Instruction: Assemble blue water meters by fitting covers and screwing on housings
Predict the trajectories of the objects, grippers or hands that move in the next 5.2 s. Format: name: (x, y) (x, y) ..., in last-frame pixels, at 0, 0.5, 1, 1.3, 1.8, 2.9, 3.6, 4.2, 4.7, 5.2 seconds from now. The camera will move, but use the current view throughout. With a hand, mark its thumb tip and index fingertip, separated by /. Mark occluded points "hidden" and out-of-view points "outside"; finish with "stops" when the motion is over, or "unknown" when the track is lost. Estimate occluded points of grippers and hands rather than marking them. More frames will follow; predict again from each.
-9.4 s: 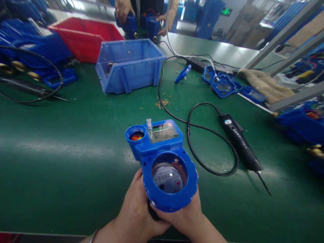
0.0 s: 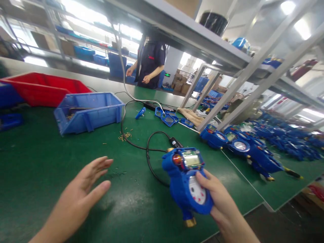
blue water meter with white dial and brass fittings: (188, 184) (120, 191) (122, 185) (123, 183) (116, 189) (117, 184) (117, 184) (115, 189) stops
blue display cover with clear window: (141, 113) (141, 113) (138, 114) (144, 114) (153, 146) (168, 183) (127, 215) (146, 160) stops
left hand: (105, 175)/(103, 157) (113, 177)/(105, 158) (102, 182)/(105, 158) (100, 184)/(105, 157) (104, 198)/(101, 153) (140, 234)/outside (114, 217)/(112, 208) (83, 179)/(94, 172) (88, 174)/(98, 170) (97, 163)/(99, 164)
right hand: (192, 173)/(190, 169) (126, 180)/(132, 167) (135, 113)/(137, 110) (142, 112)/(144, 112) (165, 138)/(162, 136) (188, 171)/(181, 168) outside/(132, 221) (153, 165)/(140, 154) (150, 173)/(138, 157) (150, 175)/(137, 159)

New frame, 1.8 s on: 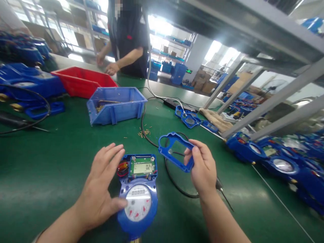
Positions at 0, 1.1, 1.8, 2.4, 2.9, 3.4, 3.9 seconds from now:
blue display cover with clear window: (176, 151) (195, 201) (153, 236) (172, 169) (172, 170) stops
left hand: (128, 204)/(127, 153) outside (141, 238)/(136, 220) (108, 176)/(118, 171) (113, 172)/(122, 169) (121, 161)/(123, 162) (120, 165)/(121, 165)
right hand: (194, 145)/(188, 141) (223, 194)/(212, 186) outside (183, 178)/(166, 161) (180, 188)/(165, 165) (179, 191)/(164, 167) (178, 194)/(164, 168)

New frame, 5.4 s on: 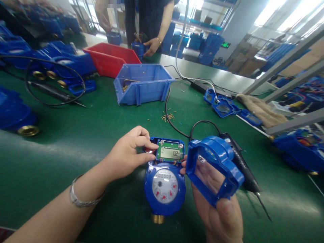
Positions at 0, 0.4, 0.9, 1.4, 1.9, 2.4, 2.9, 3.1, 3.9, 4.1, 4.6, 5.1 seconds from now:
blue display cover with clear window: (213, 170) (214, 169) (214, 168) (192, 148) (166, 149) (167, 149) (165, 151) (166, 151) (165, 151) (163, 150) (168, 151) (165, 152)
left hand: (154, 155)/(157, 150) (153, 150)/(158, 151) (153, 151)/(158, 153) (151, 150)/(154, 146) (154, 153)/(152, 144) (154, 152)/(148, 141) (155, 153)/(148, 139) (156, 154)/(153, 138) (151, 162)/(161, 137) (152, 149)/(158, 136) (165, 154)/(159, 140) (164, 154)/(158, 140)
right hand: (220, 201)/(203, 163) (221, 201)/(202, 165) (225, 198)/(201, 161) (189, 167)/(193, 132) (165, 164)/(165, 136) (166, 161)/(163, 136) (164, 164)/(161, 140) (165, 164)/(161, 139) (167, 164)/(162, 140) (165, 165)/(161, 142) (181, 134)/(169, 139) (177, 134)/(170, 138)

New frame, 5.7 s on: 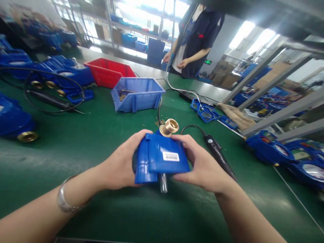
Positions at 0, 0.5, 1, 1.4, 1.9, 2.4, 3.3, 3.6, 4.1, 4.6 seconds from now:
blue water meter with white dial and brass fittings: (161, 154) (149, 165) (147, 167) (143, 164) (141, 160) (139, 158) (142, 160) stops
blue display cover with clear window: (161, 170) (146, 191) (140, 190) (129, 185) (128, 184) (122, 181) (121, 181) hidden hidden hidden
small brass screw: hidden hidden hidden hidden hidden hidden hidden (162, 131) (155, 153) hidden
left hand: (153, 174)/(151, 132) (134, 156)/(135, 147) (142, 163)/(149, 162) (137, 164)/(148, 160) (138, 157)/(146, 157) (135, 151)/(146, 154) (135, 154)/(143, 154) (135, 152)/(142, 153) stops
right hand: (169, 174)/(168, 138) (168, 183)/(162, 167) (179, 184)/(174, 174) (142, 173)/(137, 170) (143, 163)/(141, 164) (135, 159)/(135, 158) (144, 118)/(146, 119) (163, 131)/(162, 130) (156, 153)/(156, 156) (161, 131)/(163, 133)

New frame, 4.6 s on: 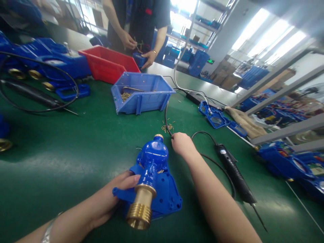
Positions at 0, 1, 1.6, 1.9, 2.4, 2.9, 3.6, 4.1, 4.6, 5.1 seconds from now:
blue water meter with white dial and brass fittings: (153, 181) (150, 181) (151, 180) (150, 180) (150, 179) (152, 180) (149, 179) (152, 181) (154, 182) (174, 190)
blue display cover with clear window: hidden (158, 217) (157, 220) (156, 218) (155, 218) (158, 219) (129, 219) (152, 223) (158, 222) (183, 232)
black electric screwdriver: (235, 173) (235, 173) (235, 173) (235, 173) (235, 173) (235, 173) (235, 173) (235, 173) (231, 166) outside
few small brass screws: hidden (173, 133) (188, 162) (178, 197) (178, 200) (184, 198) hidden hidden hidden hidden
left hand: (145, 174)/(152, 173) (145, 173)/(152, 173) (144, 179)/(151, 176) (145, 179)/(151, 174) (145, 176)/(152, 176) (145, 175)/(152, 172) (147, 176)/(154, 184) (146, 175)/(151, 173) (148, 179)/(152, 179) (170, 182)/(173, 182)
right hand: (169, 139)/(171, 140) (170, 130)/(170, 131) (189, 163)/(190, 161) (175, 199)/(177, 198) (180, 202)/(178, 207) (189, 198)/(187, 192) (141, 218)/(135, 222) (172, 143)/(173, 142) (226, 164)/(234, 157) outside

